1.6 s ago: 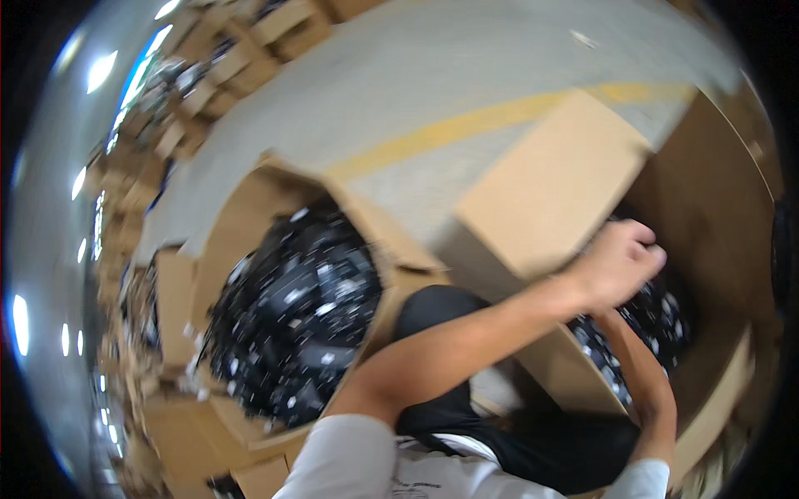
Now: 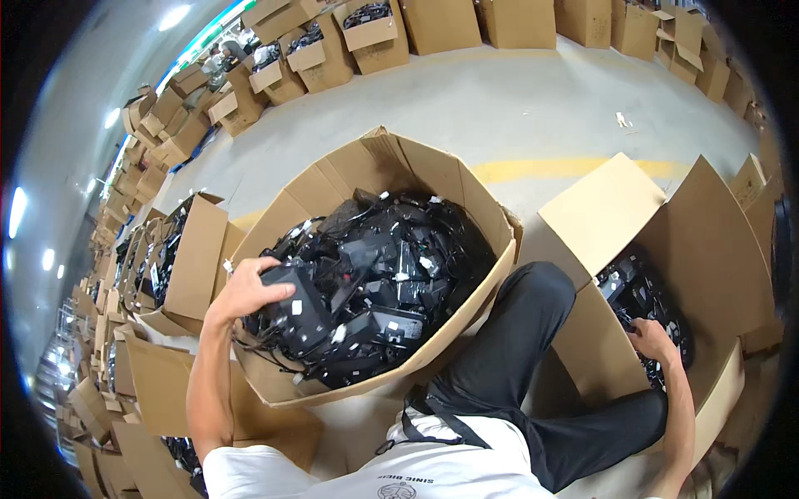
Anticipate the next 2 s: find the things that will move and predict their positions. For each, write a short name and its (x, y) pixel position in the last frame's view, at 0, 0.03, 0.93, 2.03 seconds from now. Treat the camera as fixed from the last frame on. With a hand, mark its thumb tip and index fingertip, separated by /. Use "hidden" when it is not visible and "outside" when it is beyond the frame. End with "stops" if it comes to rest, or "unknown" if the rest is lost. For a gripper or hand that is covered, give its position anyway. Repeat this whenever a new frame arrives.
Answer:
black plastic device with cable: (297, 308) (305, 297) (398, 223) (536, 180)
left hand: (293, 295)/(287, 281) (295, 282)/(289, 271) (390, 241)/(387, 235) (415, 195)/(435, 202)
right hand: (630, 337)/(636, 333) (630, 336)/(636, 332) (559, 295)/(563, 264) (551, 210)/(566, 165)

